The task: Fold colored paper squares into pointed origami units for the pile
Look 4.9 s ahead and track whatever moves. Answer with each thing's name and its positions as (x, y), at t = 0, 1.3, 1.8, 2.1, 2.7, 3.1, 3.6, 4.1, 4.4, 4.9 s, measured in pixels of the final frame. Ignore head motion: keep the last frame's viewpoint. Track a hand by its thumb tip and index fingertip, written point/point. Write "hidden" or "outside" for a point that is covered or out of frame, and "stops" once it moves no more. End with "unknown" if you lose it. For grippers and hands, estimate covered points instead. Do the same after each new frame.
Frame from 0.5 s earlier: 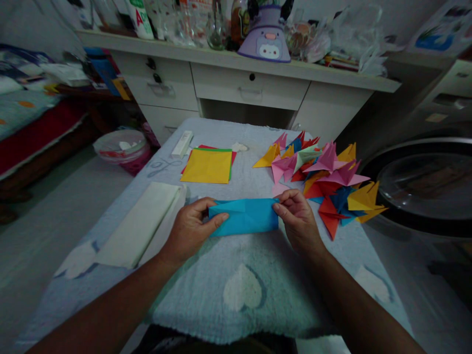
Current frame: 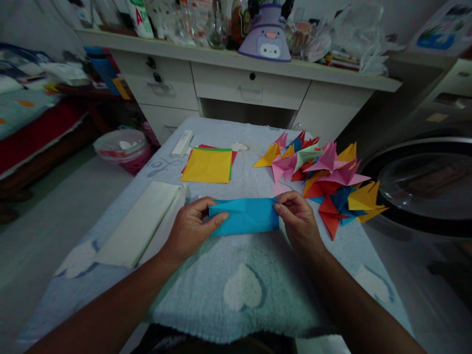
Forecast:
left hand: (227, 215)/(218, 219) (227, 216)/(218, 219) (226, 216)/(218, 219) (226, 216)/(218, 219) (226, 215)/(217, 217) (226, 216)/(218, 218) (226, 209)/(221, 204) (225, 209)/(217, 207) stops
right hand: (275, 204)/(280, 205) (275, 204)/(281, 203) (276, 204)/(278, 205) (275, 204)/(278, 207) (279, 209)/(279, 194) (274, 204)/(275, 207) (272, 204)/(274, 206) (273, 205)/(274, 210) stops

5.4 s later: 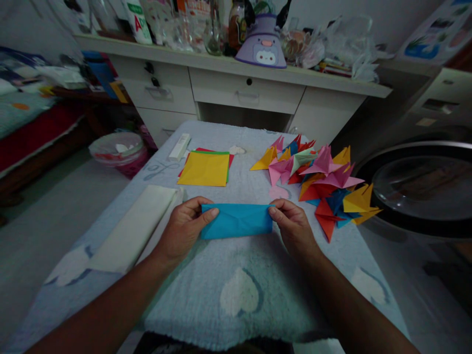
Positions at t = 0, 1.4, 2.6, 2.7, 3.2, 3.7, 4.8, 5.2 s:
left hand: (220, 211)/(213, 210) (219, 205)/(220, 210) (229, 217)/(227, 216) (234, 220)/(227, 215) (226, 229)/(228, 217) (210, 230)/(225, 216) (224, 237)/(217, 198) (225, 236)/(216, 197)
right hand: (270, 208)/(271, 214) (265, 205)/(266, 209) (251, 214)/(255, 210) (245, 217)/(256, 209) (230, 224)/(253, 209) (256, 222)/(267, 194) (245, 218)/(248, 198) (242, 220)/(246, 200)

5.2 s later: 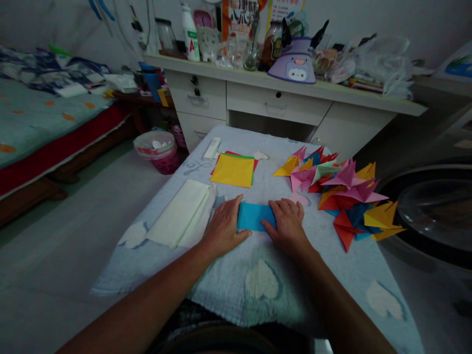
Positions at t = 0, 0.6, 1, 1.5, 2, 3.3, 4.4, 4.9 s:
blue paper square: (257, 216) (260, 212) (257, 217) (254, 217) (255, 218) (258, 204) (262, 218) (260, 220)
left hand: (248, 231)/(244, 196) (255, 239)/(244, 193) (234, 203)/(228, 187) (240, 211)/(232, 186) (238, 211)/(244, 201) (244, 215)/(247, 215) (242, 214)/(240, 216) (239, 210)/(236, 211)
right hand: (263, 220)/(268, 203) (279, 217)/(275, 214) (286, 225)/(279, 225) (282, 219)/(276, 202) (280, 225)/(269, 217) (283, 225)/(282, 209) (283, 214)/(284, 207) (282, 215)/(282, 216)

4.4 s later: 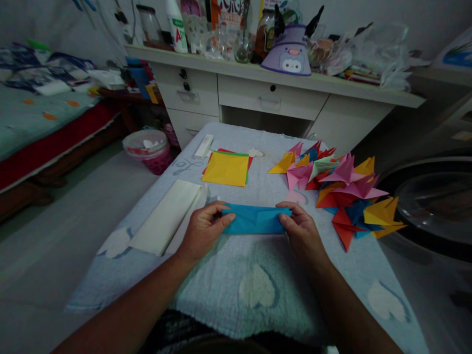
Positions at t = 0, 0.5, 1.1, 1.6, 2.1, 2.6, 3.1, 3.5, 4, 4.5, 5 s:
left hand: (234, 216)/(232, 217) (231, 212)/(228, 212) (231, 211)/(220, 199) (230, 210)/(221, 195) (229, 209)/(221, 195) (229, 209)/(222, 195) (233, 206)/(230, 197) (242, 204)/(248, 199) (250, 208)/(252, 207) (253, 218)/(251, 214) (246, 223)/(254, 214)
right hand: (279, 215)/(279, 206) (278, 216)/(278, 216) (277, 217)/(279, 218) (277, 216)/(278, 218) (277, 216)/(278, 218) (277, 216)/(280, 218) (280, 210)/(283, 218) (284, 208)/(284, 211) (284, 210)/(287, 203) (269, 216)/(276, 212) (253, 223)/(275, 209)

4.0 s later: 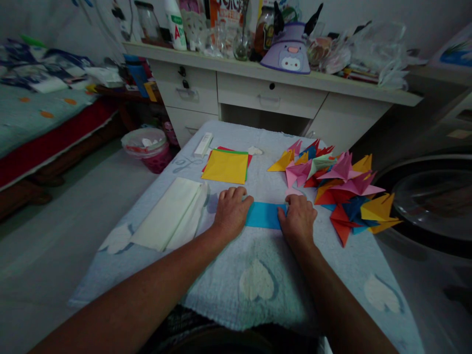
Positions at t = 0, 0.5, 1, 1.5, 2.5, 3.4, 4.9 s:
blue paper square: (263, 214) (262, 215) (260, 213) (258, 212) (262, 215) (267, 214) (266, 205)
left hand: (250, 205)/(251, 204) (252, 215)/(251, 211) (246, 220)/(254, 211) (244, 226)/(254, 219) (225, 237)/(236, 223) (255, 216)/(259, 195) (253, 219)/(255, 223)
right hand: (283, 207)/(285, 201) (268, 213)/(275, 209) (252, 219)/(274, 206) (260, 219)/(275, 198) (290, 225)/(296, 195) unknown

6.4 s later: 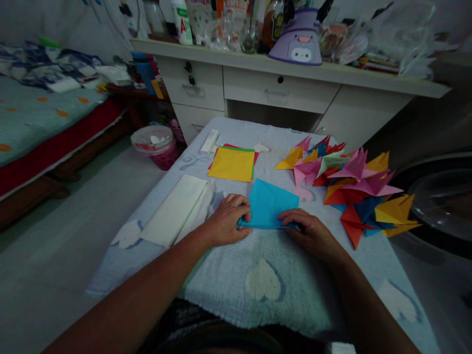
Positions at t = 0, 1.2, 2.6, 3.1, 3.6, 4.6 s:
left hand: (248, 230)/(248, 223) (249, 221)/(246, 224) (250, 221)/(247, 221) (264, 233)/(275, 229) (267, 240)/(276, 231) (266, 244)/(272, 231)
right hand: (286, 229)/(282, 228) (285, 216)/(291, 220) (285, 213)/(290, 221) (285, 213)/(291, 220) (285, 213)/(291, 220) (274, 218)/(278, 214)

